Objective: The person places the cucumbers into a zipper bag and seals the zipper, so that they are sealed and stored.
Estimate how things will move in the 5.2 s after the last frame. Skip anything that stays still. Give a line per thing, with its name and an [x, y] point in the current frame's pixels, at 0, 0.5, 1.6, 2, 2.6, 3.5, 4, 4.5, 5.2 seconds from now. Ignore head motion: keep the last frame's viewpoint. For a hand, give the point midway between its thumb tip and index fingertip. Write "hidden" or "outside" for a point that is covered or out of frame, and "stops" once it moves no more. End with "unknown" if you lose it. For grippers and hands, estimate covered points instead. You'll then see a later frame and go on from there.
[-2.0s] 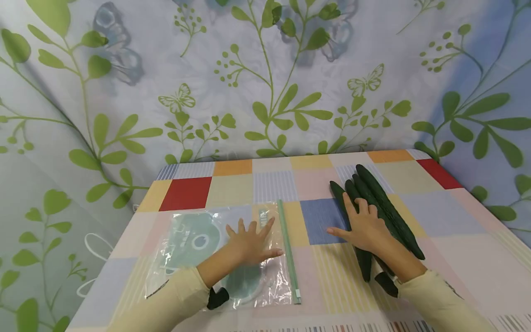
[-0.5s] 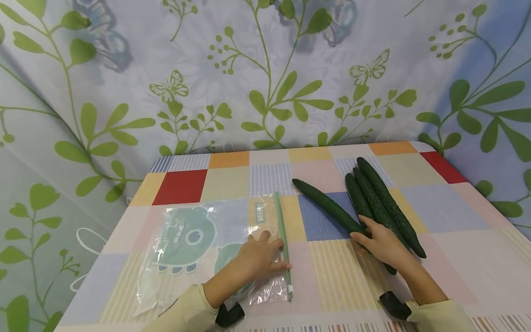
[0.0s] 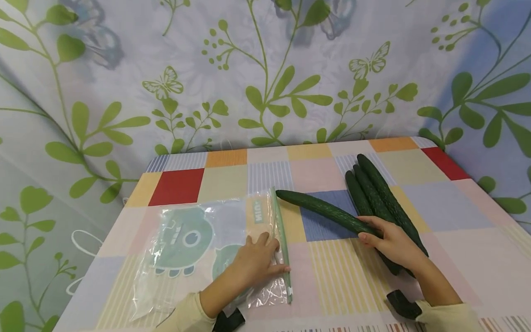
curved dark green cucumber: [336, 214] [340, 222] [328, 224] [312, 221] [289, 215] [249, 210] [245, 209] [247, 209] [246, 214]
left hand: [286, 262] [286, 262] [281, 251] [284, 254] [281, 247] [284, 251] stops
right hand: [362, 226] [377, 233] [366, 230] [347, 226] [323, 217] [283, 210] [280, 208] [293, 210] [294, 229]

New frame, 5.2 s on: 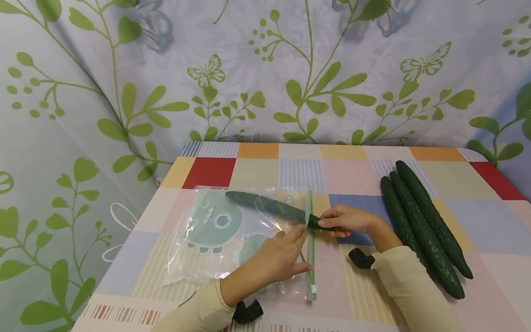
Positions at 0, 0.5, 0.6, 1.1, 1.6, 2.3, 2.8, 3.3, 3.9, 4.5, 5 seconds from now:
clear zipper bag with green print: [242, 238] [244, 236] [245, 236] [247, 230] [246, 226] [246, 236] [243, 236] [241, 241] stops
curved dark green cucumber: [278, 207] [263, 208] [265, 205] [266, 191] [263, 192] [260, 195] [257, 194] [250, 197] stops
left hand: [314, 250] [314, 248] [315, 249] [315, 249] [315, 246] [313, 248] [313, 248] [310, 259] [304, 262] [300, 263] [300, 264]
right hand: [326, 229] [320, 225] [320, 223] [320, 213] [317, 215] [312, 206] [310, 205] [305, 202] [318, 207] [345, 216] [380, 217]

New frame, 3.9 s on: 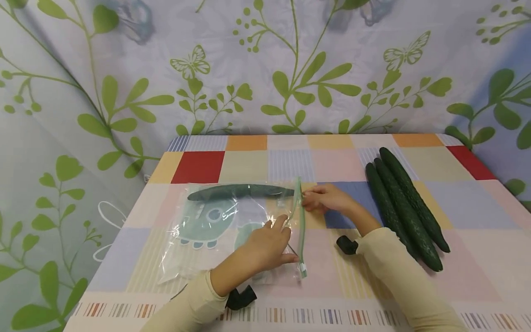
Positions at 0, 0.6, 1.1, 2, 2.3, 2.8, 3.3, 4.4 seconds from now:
slender dark green cucumber: [387, 212] [387, 212] [387, 212] [387, 212] [397, 208] [390, 214] [408, 209] [420, 207]
right hand: [308, 195] [334, 202] [367, 202] [395, 226] [394, 232] [385, 231] [406, 223] [430, 227]

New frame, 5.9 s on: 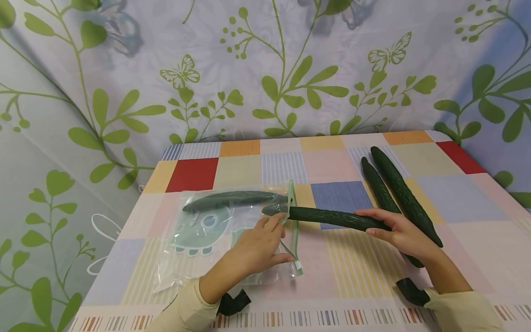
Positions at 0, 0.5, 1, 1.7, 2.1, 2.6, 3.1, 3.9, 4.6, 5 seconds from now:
slender dark green cucumber: [329, 217] [321, 215] [310, 213] [287, 208] [289, 208] [264, 208] [243, 208] [246, 217] [241, 214] [238, 214]
left hand: [291, 250] [291, 250] [291, 249] [290, 248] [287, 250] [288, 247] [288, 244] [292, 253] [292, 260] [292, 266]
right hand: [365, 222] [356, 218] [345, 215] [322, 210] [324, 210] [300, 209] [281, 208] [303, 220] [298, 216] [297, 215]

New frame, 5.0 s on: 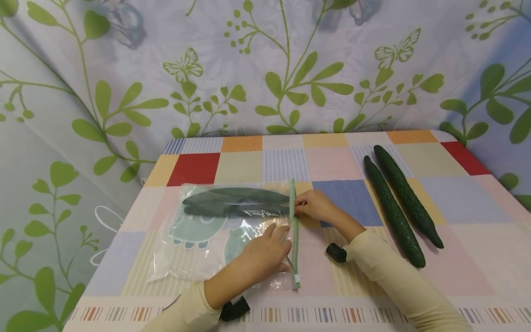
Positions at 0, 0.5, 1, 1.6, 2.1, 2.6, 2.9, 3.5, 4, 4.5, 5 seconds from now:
bumpy dark green cucumber: [392, 210] [392, 210] [392, 210] [392, 210] [392, 210] [393, 209] [395, 207] [379, 215] [366, 240] [361, 234] [316, 217]
left hand: [290, 263] [292, 274] stops
right hand: [297, 212] [297, 212] [310, 220] [369, 225] [403, 227] [409, 229] [414, 227] [408, 235] [402, 255] [400, 245] [350, 223]

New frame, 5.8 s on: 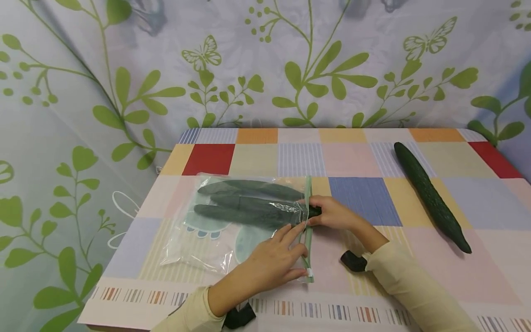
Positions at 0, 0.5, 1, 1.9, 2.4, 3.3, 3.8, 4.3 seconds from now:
bumpy dark green cucumber: [268, 207] [272, 208] [275, 209] [252, 203] stops
right hand: [306, 215] [323, 212] [335, 221] [314, 213] [314, 216] [362, 220] [431, 202] [451, 215]

